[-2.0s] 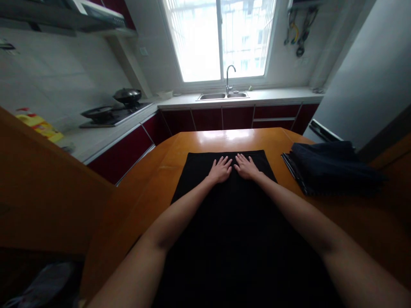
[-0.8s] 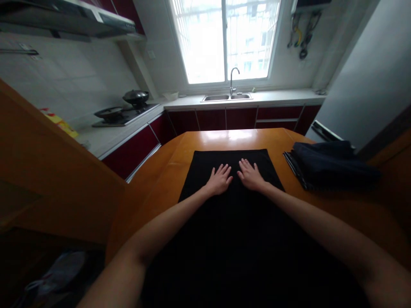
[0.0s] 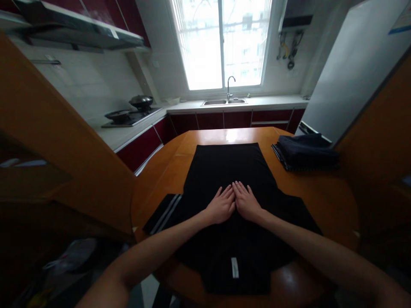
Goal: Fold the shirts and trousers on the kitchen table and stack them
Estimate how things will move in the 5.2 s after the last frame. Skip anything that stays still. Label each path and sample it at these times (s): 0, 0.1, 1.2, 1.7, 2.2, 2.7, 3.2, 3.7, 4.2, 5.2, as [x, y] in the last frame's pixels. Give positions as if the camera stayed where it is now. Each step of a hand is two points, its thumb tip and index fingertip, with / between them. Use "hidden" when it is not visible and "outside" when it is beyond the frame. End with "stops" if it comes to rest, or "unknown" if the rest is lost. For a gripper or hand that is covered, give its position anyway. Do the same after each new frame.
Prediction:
right hand: [236, 198]/[232, 184] [236, 198]/[234, 185] [249, 159]/[254, 153] [251, 145]/[257, 140] [229, 163]/[230, 156] [245, 150]/[255, 146] [245, 148]/[254, 145] [195, 169]/[193, 161] [195, 151]/[195, 145] [259, 194]/[263, 181]

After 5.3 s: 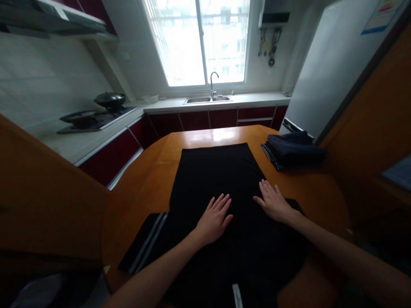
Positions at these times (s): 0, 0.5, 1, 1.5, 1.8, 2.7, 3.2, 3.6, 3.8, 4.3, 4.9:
black T-shirt with grey-striped sleeve: [225, 214] [225, 214] [225, 214] [225, 214] [225, 214] [225, 214] [220, 207] stops
right hand: [252, 196]/[256, 182] [239, 169]/[246, 161] [236, 162]/[242, 156] [238, 154]/[242, 149] [244, 147]/[247, 144] [289, 195]/[286, 185] [297, 217]/[298, 214] [300, 211]/[300, 213] [300, 205]/[298, 203] [272, 184]/[268, 183] [268, 188]/[271, 192]

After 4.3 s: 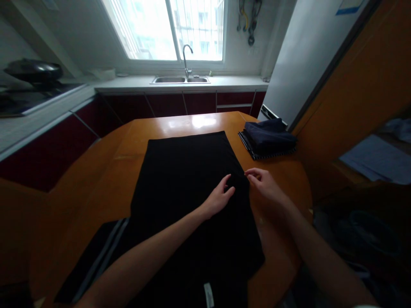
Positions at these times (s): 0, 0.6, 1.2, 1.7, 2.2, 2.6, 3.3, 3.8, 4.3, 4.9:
left hand: [233, 187]/[233, 175] [230, 193]/[237, 188] [258, 251]/[269, 223] [263, 251]/[277, 246] [253, 225]/[256, 204] [253, 225]/[256, 204] [253, 225]/[256, 204] [254, 225]/[256, 204] [244, 206]/[244, 190] [262, 262]/[264, 215]
right hand: [246, 176]/[243, 176] [244, 179]/[246, 183] [243, 183]/[247, 183] [248, 177]/[248, 180] [244, 180]/[246, 184] [244, 175]/[246, 177] [245, 167]/[244, 169] [243, 167]/[243, 158] [243, 165]/[238, 159] [234, 176]/[228, 168]

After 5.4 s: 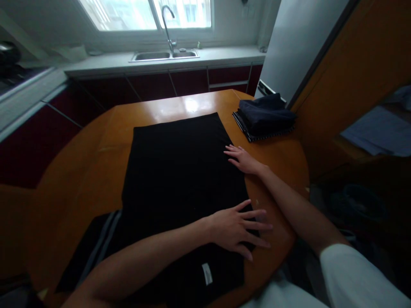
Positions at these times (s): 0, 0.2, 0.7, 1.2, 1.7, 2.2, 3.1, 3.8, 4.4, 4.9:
black T-shirt with grey-striped sleeve: [186, 188] [187, 189] [189, 198] [198, 189] [185, 198] [193, 191] [194, 193] [194, 190] [198, 185] [187, 187]
left hand: [254, 257]/[272, 248] [258, 261]/[276, 246] [201, 208]/[209, 189] [91, 260]/[79, 262] [102, 234]/[102, 243] [131, 202]/[131, 196] [141, 243]/[148, 220] [147, 275]/[150, 241] [127, 207]/[129, 206] [148, 258]/[149, 258]
right hand: [229, 160]/[222, 153] [229, 160]/[222, 153] [231, 161]/[224, 154] [232, 157]/[227, 152] [229, 160]/[224, 156] [227, 161]/[222, 158] [167, 208]/[167, 206] [173, 201]/[173, 199] [171, 202]/[167, 197] [222, 157]/[220, 157]

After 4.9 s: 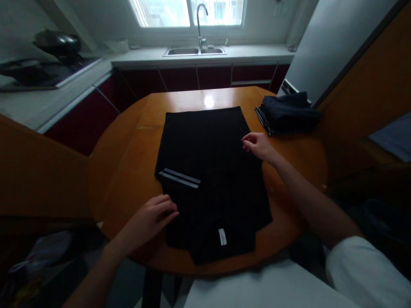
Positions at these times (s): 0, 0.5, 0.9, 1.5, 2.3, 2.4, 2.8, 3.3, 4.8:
left hand: [177, 213]/[177, 214] [172, 231]/[176, 229] [163, 236]/[167, 236] [156, 244]/[160, 244] [190, 190]/[189, 175] [188, 191]/[186, 174] [187, 191]/[184, 173] [257, 206]/[264, 199] [278, 224]/[277, 193]
right hand: [244, 143]/[241, 143] [262, 212]/[262, 212] [272, 213]/[273, 218] [282, 214]/[286, 221] [250, 175]/[248, 159] [253, 171]/[251, 157] [246, 203]/[244, 180] [267, 159]/[262, 156] [255, 153]/[251, 152]

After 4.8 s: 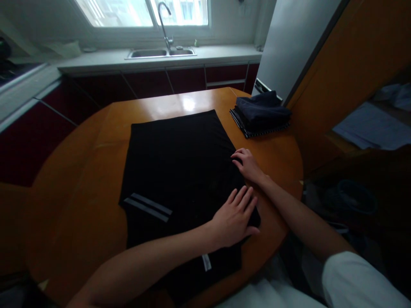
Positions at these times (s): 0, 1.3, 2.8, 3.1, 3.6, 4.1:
left hand: [262, 235]/[258, 200] [107, 225]/[115, 215] [149, 230]/[147, 209] [149, 230]/[143, 207] [150, 212]/[136, 195] [173, 218]/[172, 194]
right hand: [233, 160]/[230, 159] [245, 158]/[239, 154] [230, 192]/[230, 171] [230, 187]/[230, 168] [227, 176]/[232, 160] [214, 190]/[209, 171]

